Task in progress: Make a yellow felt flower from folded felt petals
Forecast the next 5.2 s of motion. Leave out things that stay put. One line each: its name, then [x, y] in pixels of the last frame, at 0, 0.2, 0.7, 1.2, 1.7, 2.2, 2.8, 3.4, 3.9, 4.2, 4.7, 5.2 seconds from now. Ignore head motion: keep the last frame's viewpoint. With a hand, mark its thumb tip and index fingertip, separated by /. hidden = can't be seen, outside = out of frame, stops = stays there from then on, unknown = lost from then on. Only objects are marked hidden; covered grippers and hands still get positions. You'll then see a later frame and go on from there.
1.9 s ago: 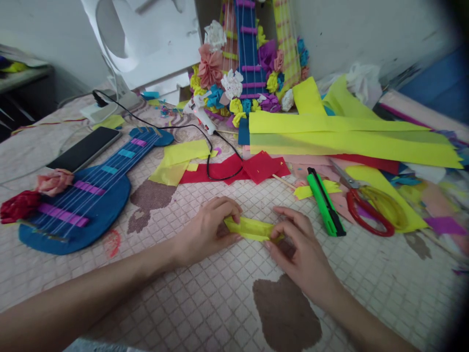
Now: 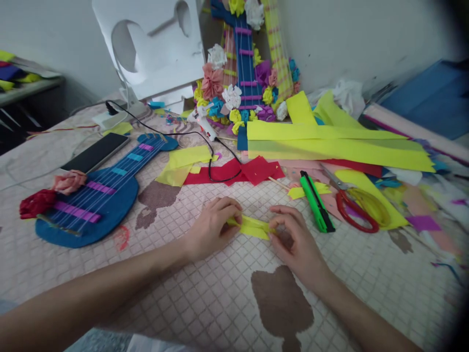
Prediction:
folded yellow felt strip: [253, 228] [251, 228] [252, 230] [251, 227] [250, 224] [249, 223] [249, 221] [255, 222] [254, 221] [254, 215] [265, 221] [277, 225]
left hand: [235, 226]/[240, 225] [237, 230]/[245, 218] [238, 232]/[241, 232] [238, 225]/[240, 227] [237, 216]/[238, 218] [235, 217]/[238, 213] [250, 222]/[248, 223] [247, 221]/[243, 222] [247, 221]/[248, 223] [233, 204]/[237, 203] [253, 215]/[251, 219] [275, 232]/[268, 226]
right hand: [275, 234]/[272, 229] [271, 237]/[263, 228] [269, 243]/[261, 236] [271, 236]/[262, 234] [270, 224]/[272, 230] [270, 224]/[270, 226] [269, 228]/[270, 229] [270, 222]/[264, 228] [262, 223]/[263, 229] [270, 218]/[272, 226] [281, 218]/[273, 221] [277, 225]/[276, 230]

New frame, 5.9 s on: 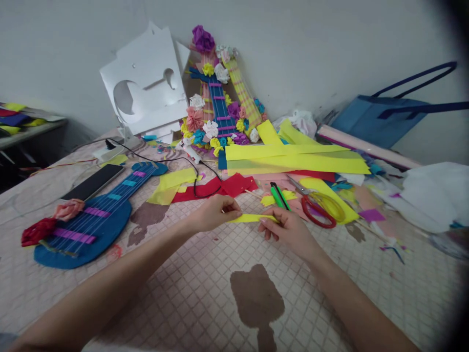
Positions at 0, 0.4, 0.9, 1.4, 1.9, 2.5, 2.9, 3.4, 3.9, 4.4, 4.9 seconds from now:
folded yellow felt strip: [251, 218] [283, 191] [282, 194] [272, 199] stops
yellow felt rectangle: [177, 178] [177, 178] [177, 178] [177, 178] [180, 177] [220, 216] [218, 229] [231, 232] [229, 232] [228, 227] [229, 226]
green utility knife: [281, 200] [283, 204] [306, 187] [283, 207] stops
left hand: [241, 214]/[238, 218] [273, 191]/[272, 191] [265, 199]/[266, 196] [257, 203]/[259, 198] [176, 188]/[176, 182] [206, 221]/[211, 224] [207, 228]/[215, 221] [220, 238]/[226, 237] [221, 245]/[223, 250] [224, 244]/[223, 246] [221, 240]/[221, 243]
right hand: [263, 217]/[264, 221] [283, 210]/[289, 204] [300, 200]/[311, 191] [284, 205]/[290, 198] [241, 229]/[233, 229] [241, 228]/[240, 204] [241, 231]/[229, 231] [253, 243]/[242, 240] [248, 248]/[239, 249] [241, 243]/[239, 247] [241, 242]/[239, 244]

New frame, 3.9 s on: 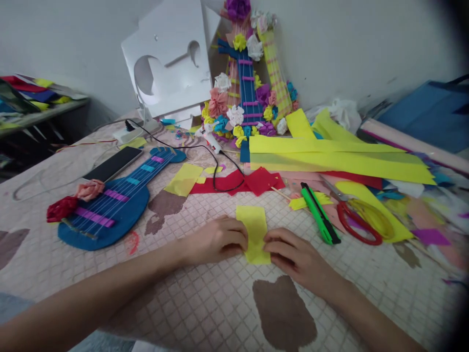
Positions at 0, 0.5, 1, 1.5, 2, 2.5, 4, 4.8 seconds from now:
right hand: [274, 255]/[264, 254] [266, 248]/[264, 252] [265, 246]/[264, 249] [263, 244]/[263, 247] [262, 243]/[264, 246] [263, 244]/[258, 248] [266, 250]/[264, 252] [271, 255]/[266, 258]

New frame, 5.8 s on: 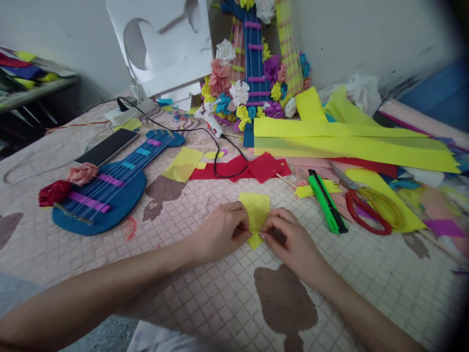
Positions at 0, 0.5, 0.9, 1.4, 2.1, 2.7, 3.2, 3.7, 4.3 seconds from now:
left hand: [246, 232]/[246, 235] [245, 231]/[245, 235] [245, 231]/[248, 232] [251, 241]/[250, 235] [241, 230]/[246, 233] [253, 240]/[257, 238] [250, 240]/[258, 236] [231, 221]/[244, 217] [238, 233]/[241, 232]
right hand: [266, 234]/[263, 236] [265, 233]/[264, 236] [266, 234]/[264, 233] [263, 240]/[261, 235] [258, 239]/[261, 236] [265, 239]/[263, 232] [268, 255]/[259, 259] [266, 256]/[256, 258] [265, 256]/[254, 259]

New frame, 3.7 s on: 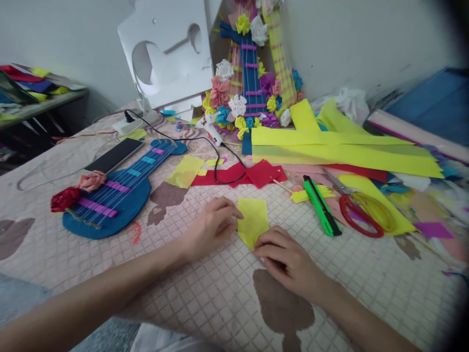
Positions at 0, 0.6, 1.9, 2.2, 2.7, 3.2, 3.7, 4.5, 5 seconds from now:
yellow felt rectangle: [253, 221] [253, 221] [254, 222] [254, 222] [254, 223] [248, 207] [264, 229] [260, 233] [253, 239]
left hand: [231, 224]/[243, 220] [238, 236]/[240, 234] [245, 223]/[242, 224] [252, 238]/[243, 223] [242, 225]/[239, 212] [244, 230]/[243, 200] [254, 224]/[247, 219] [242, 199]/[242, 190] [238, 271]/[255, 242]
right hand: [264, 257]/[254, 259] [263, 257]/[253, 260] [267, 258]/[253, 258] [274, 240]/[262, 236] [265, 209]/[259, 206] [257, 195]/[257, 194] [274, 213]/[276, 201] [280, 226]/[269, 226] [274, 240]/[261, 241]

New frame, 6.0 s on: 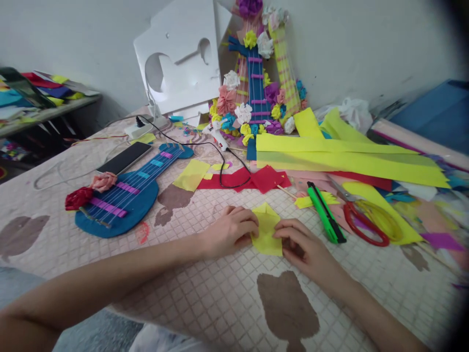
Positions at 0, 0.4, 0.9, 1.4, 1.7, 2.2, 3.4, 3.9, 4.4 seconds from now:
left hand: [251, 238]/[258, 240] [255, 240]/[256, 237] [251, 244]/[252, 245] [255, 238]/[255, 236] [256, 236]/[255, 237] [255, 234]/[255, 235] [258, 239]/[259, 237] [265, 261]/[260, 238] [245, 227]/[253, 227]
right hand: [284, 249]/[274, 244] [277, 240]/[276, 244] [283, 250]/[279, 252] [276, 241]/[276, 244] [276, 241]/[276, 244] [274, 239]/[274, 242] [274, 242]/[270, 241] [274, 256]/[270, 241] [267, 247]/[269, 241]

